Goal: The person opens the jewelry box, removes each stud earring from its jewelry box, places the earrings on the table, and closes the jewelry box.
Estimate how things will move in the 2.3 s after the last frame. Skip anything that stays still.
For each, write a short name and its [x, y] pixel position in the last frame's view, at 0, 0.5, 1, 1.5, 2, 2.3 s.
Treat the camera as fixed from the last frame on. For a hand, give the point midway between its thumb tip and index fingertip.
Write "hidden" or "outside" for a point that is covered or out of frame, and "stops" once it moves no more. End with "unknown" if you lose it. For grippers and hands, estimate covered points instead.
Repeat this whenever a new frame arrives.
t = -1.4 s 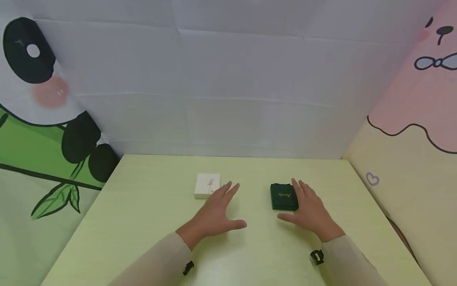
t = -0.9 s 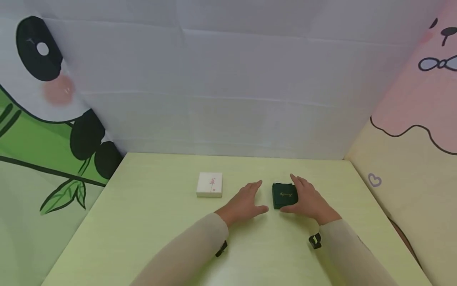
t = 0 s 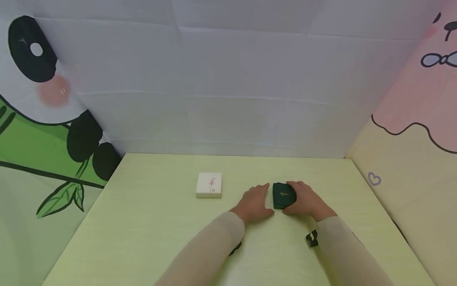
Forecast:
dark green jewelry box lid with gold lettering: [284, 195] [277, 197] [264, 198] [253, 203] [244, 203] [243, 208]
jewelry box base with black insert: [281, 208] [275, 210] [263, 212] [253, 217] [243, 216] [240, 220]
left hand: [264, 196] [266, 196] [251, 197] [239, 204] [229, 204] [228, 208]
right hand: [277, 196] [269, 199] [256, 199] [246, 205] [237, 204] [234, 207]

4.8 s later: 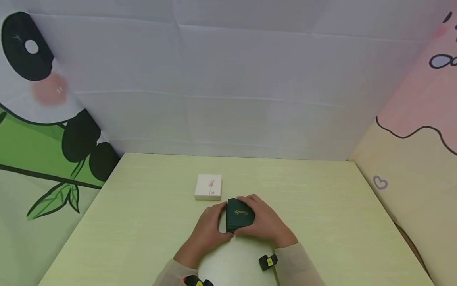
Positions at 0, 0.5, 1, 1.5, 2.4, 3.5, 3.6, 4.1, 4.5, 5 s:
dark green jewelry box lid with gold lettering: [240, 213] [245, 209] [255, 203] [271, 195] [286, 180] [283, 195] [283, 195] [285, 191] stops
jewelry box base with black insert: [233, 230] [233, 225] [239, 219] [240, 217] [242, 214] [238, 221] stops
right hand: [229, 214] [234, 210] [244, 203] [261, 195] [275, 182] [273, 195] [273, 195] [274, 193] [270, 191] [255, 196]

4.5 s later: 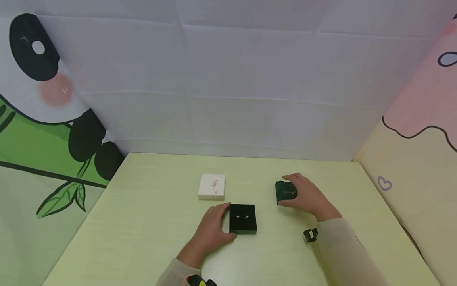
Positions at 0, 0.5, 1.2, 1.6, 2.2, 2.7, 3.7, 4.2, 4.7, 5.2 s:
small stud earring: [246, 216] [246, 216] [246, 216] [246, 216] [246, 216] [247, 213] [247, 214] [248, 212] [251, 208] [264, 203]
right hand: [274, 190] [260, 194] [243, 206] [241, 210] [241, 211] [240, 213] [242, 214] [242, 212] [245, 210] [258, 204]

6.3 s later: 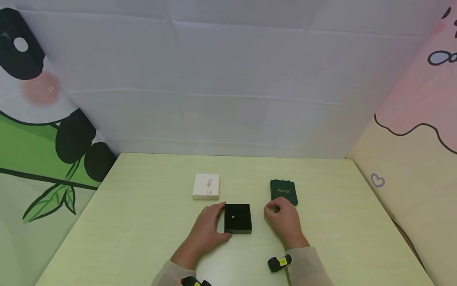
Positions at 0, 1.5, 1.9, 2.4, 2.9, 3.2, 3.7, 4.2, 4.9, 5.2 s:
right hand: [260, 207] [255, 205] [242, 208] [233, 209] [228, 213] stops

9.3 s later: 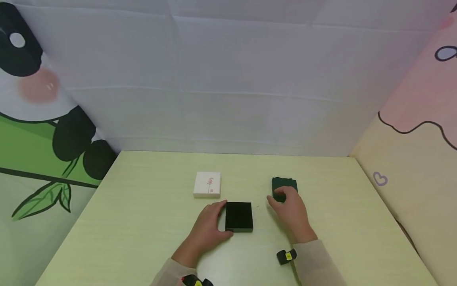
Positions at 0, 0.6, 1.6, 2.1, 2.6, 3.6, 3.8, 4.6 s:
dark green jewelry box lid with gold lettering: [284, 186] [284, 186] [282, 191] [291, 205] [281, 206] [235, 237] [233, 239] hidden
jewelry box base with black insert: [239, 217] [235, 226] [238, 220] [243, 231] [242, 231] [226, 246] [223, 250] hidden
left hand: [223, 215] [219, 222] [222, 218] [226, 228] [225, 228] [214, 238] [214, 239] unknown
right hand: [266, 194] [280, 191] [271, 192] [277, 202] [268, 204] [225, 229] [222, 231] unknown

